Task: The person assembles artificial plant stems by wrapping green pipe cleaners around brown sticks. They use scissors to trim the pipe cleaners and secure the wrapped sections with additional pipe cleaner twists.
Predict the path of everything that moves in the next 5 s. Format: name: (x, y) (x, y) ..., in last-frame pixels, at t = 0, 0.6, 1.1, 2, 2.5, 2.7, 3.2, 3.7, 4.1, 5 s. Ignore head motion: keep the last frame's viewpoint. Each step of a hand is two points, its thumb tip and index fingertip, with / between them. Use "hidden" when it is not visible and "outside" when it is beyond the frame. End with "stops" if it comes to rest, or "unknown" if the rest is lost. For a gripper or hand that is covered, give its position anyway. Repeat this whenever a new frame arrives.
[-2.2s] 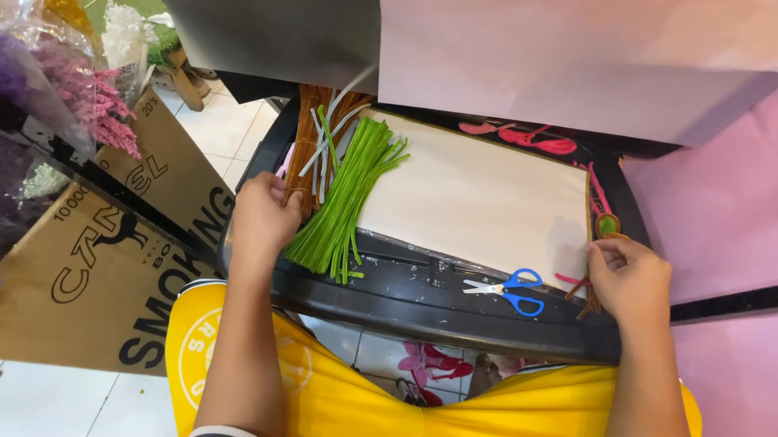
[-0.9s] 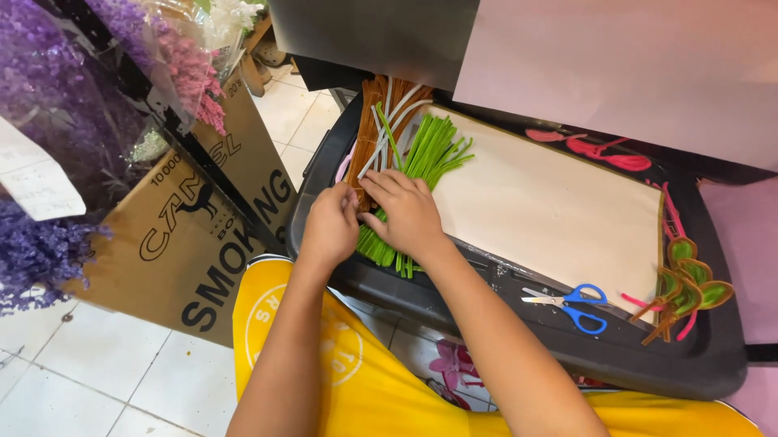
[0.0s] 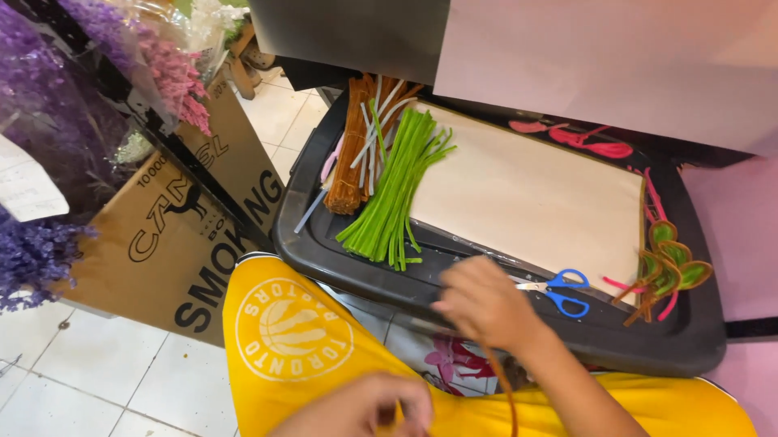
brown pipe cleaner: (501, 374) (540, 253) (623, 248) stops
green pipe cleaner: hidden hidden (408, 167) (435, 269) (471, 287) (496, 316) (502, 331) (505, 332) (486, 278) (494, 236)
left hand: (397, 407)/(410, 410) (415, 226)/(397, 214) (396, 218)/(400, 223) (408, 201)/(414, 209) (443, 223)/(455, 237) (480, 253)/(490, 271) (494, 274)/(501, 306) (494, 276)/(502, 270) (485, 265)/(489, 271) (444, 227)/(453, 226)
right hand: (441, 303)/(448, 298) (610, 261)/(621, 278) (525, 274)/(526, 239) (464, 326)/(454, 336) (525, 278)/(520, 281) (517, 256)/(510, 251) (497, 264)/(493, 256) (484, 275)/(478, 269) (490, 280)/(485, 302) (517, 259)/(515, 305)

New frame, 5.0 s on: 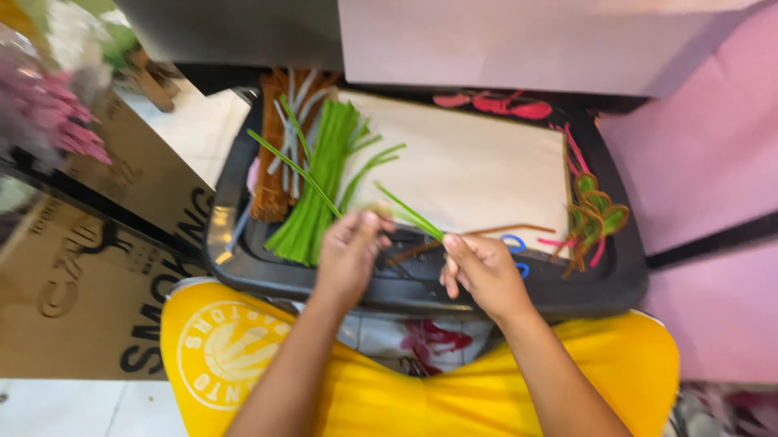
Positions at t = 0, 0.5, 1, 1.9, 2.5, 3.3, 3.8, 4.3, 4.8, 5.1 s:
green pipe cleaner: (419, 220) (405, 233) (394, 234) (456, 264) (492, 262) (408, 243) (414, 262) (443, 273) (442, 276) (444, 282)
left hand: (374, 218)/(385, 215) (395, 218)/(410, 229) (374, 194)/(379, 205) (456, 266)/(470, 280) (477, 303)/(458, 334) (409, 225)/(422, 231) (417, 233)/(426, 245) (441, 264)/(451, 283) (443, 259)/(447, 279) (442, 266)/(454, 279)
right hand: (445, 238)/(450, 283) (415, 262)/(426, 300) (412, 270)/(415, 265) (471, 221)/(467, 230) (516, 209)/(509, 217) (423, 288)/(408, 279) (431, 289)/(418, 282) (445, 250)/(438, 247) (444, 255)/(435, 252) (437, 258)/(429, 256)

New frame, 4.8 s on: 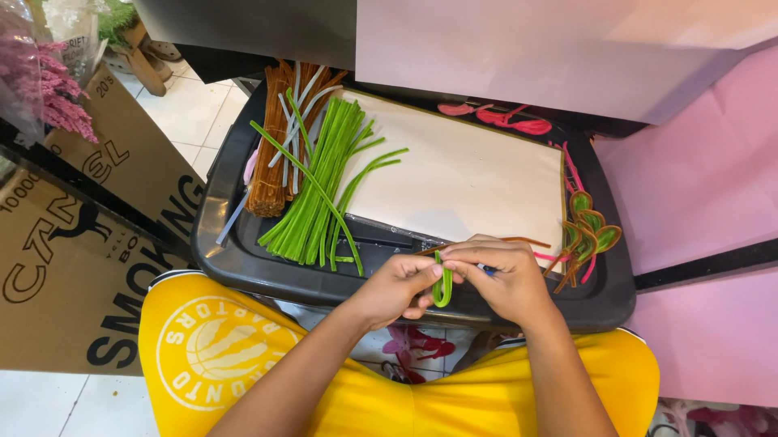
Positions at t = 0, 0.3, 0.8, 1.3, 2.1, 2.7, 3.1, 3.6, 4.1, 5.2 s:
brown pipe cleaner: (520, 239) (520, 239) (520, 239) (520, 239) (520, 239) (520, 239) (520, 239) (465, 242) (486, 209) (521, 224)
green pipe cleaner: (442, 282) (441, 288) (436, 281) (435, 288) (442, 277) (442, 281) (421, 253) (406, 236) (409, 237) (426, 273)
left hand: (443, 264)/(446, 285) (440, 271)/(452, 285) (437, 267)/(455, 276) (440, 268)/(459, 277) (443, 283)/(424, 304) (449, 278)/(441, 304) (421, 248)/(440, 253) (409, 239)/(410, 228) (413, 241)/(414, 231) (435, 256)/(438, 231)
right hand: (447, 260)/(438, 257) (440, 263)/(433, 261) (440, 256)/(435, 249) (440, 267)/(444, 244) (448, 280)/(429, 269) (457, 272)/(449, 270) (467, 249)/(465, 229) (485, 249)/(481, 244) (500, 236)/(494, 221) (515, 229)/(510, 219)

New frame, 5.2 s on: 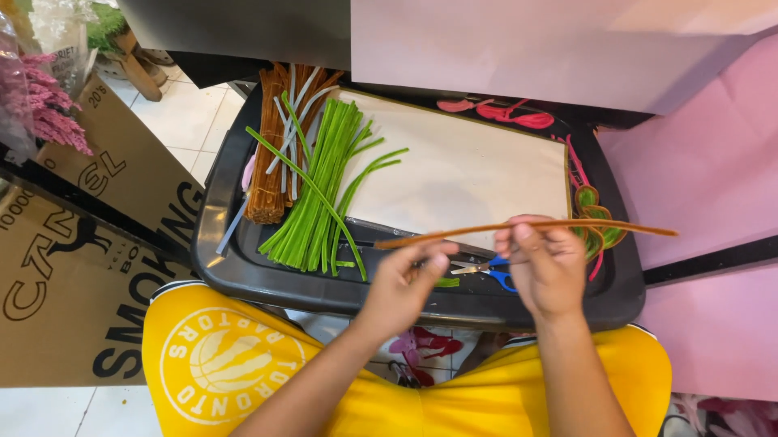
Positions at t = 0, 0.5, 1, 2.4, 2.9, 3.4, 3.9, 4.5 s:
brown pipe cleaner: (525, 225) (418, 283) (407, 250) (463, 281) (524, 266) (485, 245) stops
green pipe cleaner: (321, 194) (321, 194) (321, 194) (321, 194) (321, 194) (332, 215) (415, 276) (426, 291)
left hand: (439, 260)/(441, 234) (403, 234)/(430, 219) (407, 238)/(435, 252) (456, 280)/(458, 312) (478, 291)/(461, 332) (334, 228)/(342, 222) (396, 258)/(411, 235) (407, 231)/(431, 245)
right hand: (520, 229)/(514, 219) (432, 261)/(433, 284) (431, 281)/(428, 285) (470, 251)/(463, 265) (557, 235)/(551, 236) (515, 226)/(534, 197) (424, 295)/(408, 286) (433, 240)/(424, 231)

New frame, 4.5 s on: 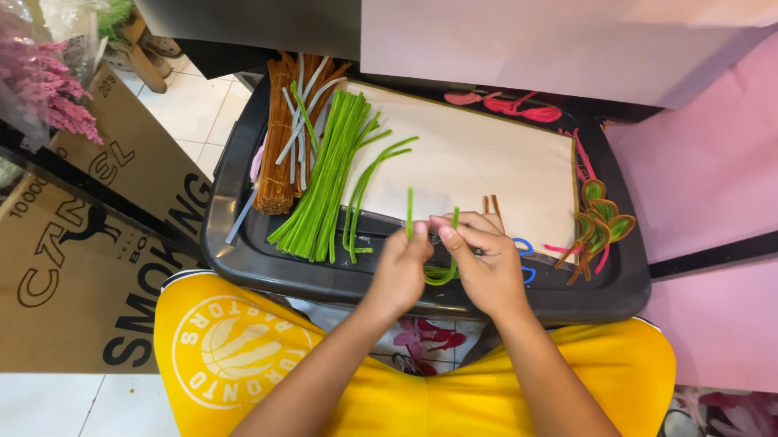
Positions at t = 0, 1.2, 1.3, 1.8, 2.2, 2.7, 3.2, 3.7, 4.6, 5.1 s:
green pipe cleaner: (435, 282) (440, 290) (435, 285) (320, 243) (345, 253) (384, 239) (393, 250) (386, 255) (382, 270) (376, 255)
blue-handled scissors: (521, 259) (521, 259) (521, 259) (521, 259) (504, 255) (517, 268) (434, 320) (416, 320) (408, 331) (516, 281)
left hand: (415, 224)/(439, 238) (431, 248)/(451, 266) (411, 234)/(431, 260) (275, 201)/(290, 205) (307, 205)/(316, 212) (347, 204)/(351, 206) (356, 202)/(362, 204) (351, 194)/(356, 202) (342, 202)/(358, 223) (356, 191)/(367, 207)
right hand: (442, 232)/(433, 223) (430, 262)/(428, 299) (424, 267)/(423, 299) (465, 265)/(469, 280) (519, 271)/(516, 252) (537, 297)/(526, 267) (468, 350)/(445, 293) (442, 346)/(431, 298) (416, 346)/(419, 303) (516, 302)/(506, 247)

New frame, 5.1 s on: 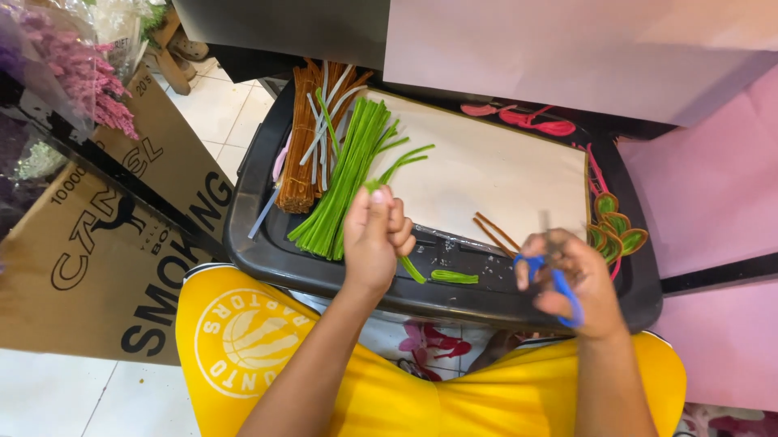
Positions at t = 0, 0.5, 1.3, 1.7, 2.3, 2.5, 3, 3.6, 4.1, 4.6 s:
green pipe cleaner: (399, 252) (467, 253) (437, 232) (434, 226) (464, 246) (461, 261) (461, 259) (470, 255) (460, 276) (502, 255)
blue-handled scissors: (550, 269) (541, 265) (570, 256) stops
left hand: (380, 191)/(389, 206) (467, 257)/(475, 243) (439, 218)/(443, 211) (411, 203)/(420, 195) (437, 223)/(446, 220) (448, 230)/(457, 226) (464, 244)/(476, 235) (470, 255)/(483, 272) (470, 267)/(484, 281) (468, 269)/(474, 285)
right hand: (532, 304)/(523, 251) (529, 296)/(548, 281) (446, 252)/(442, 251) (472, 251)/(476, 261) (492, 240)/(486, 234) (478, 237)/(470, 235) (461, 253)/(464, 255) (479, 261)/(473, 244) (473, 264)/(470, 256) (525, 234)/(523, 241)

